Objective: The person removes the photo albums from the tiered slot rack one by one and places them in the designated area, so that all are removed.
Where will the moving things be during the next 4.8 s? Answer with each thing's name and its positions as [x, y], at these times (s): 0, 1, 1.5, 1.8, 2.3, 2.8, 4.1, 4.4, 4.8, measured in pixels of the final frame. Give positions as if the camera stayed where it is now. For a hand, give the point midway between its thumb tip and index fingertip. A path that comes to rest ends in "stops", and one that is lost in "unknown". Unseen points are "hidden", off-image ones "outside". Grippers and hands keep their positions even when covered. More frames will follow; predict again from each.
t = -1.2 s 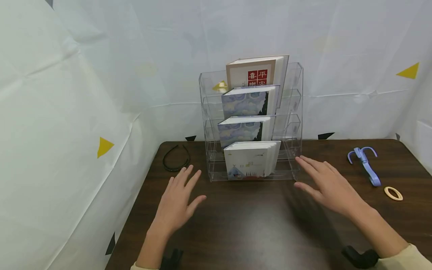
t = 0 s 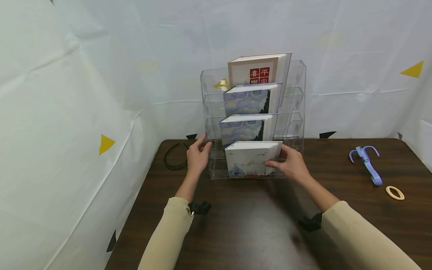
white photo album with tent illustration: [252, 159] [291, 161] [311, 174] [323, 183] [346, 198] [348, 191] stops
photo album with wheat field painting cover: [246, 130] [246, 130] [246, 130] [246, 130] [246, 130] [246, 130] [247, 138] [263, 135] [273, 213]
right hand: [268, 157] [306, 156] unknown

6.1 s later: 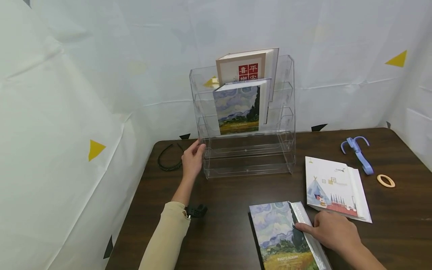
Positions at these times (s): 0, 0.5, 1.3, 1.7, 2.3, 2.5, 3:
left hand: [204, 141] [204, 141] [204, 141] [204, 142] [211, 115] [222, 104] unknown
right hand: [305, 227] [295, 195] [285, 135] stops

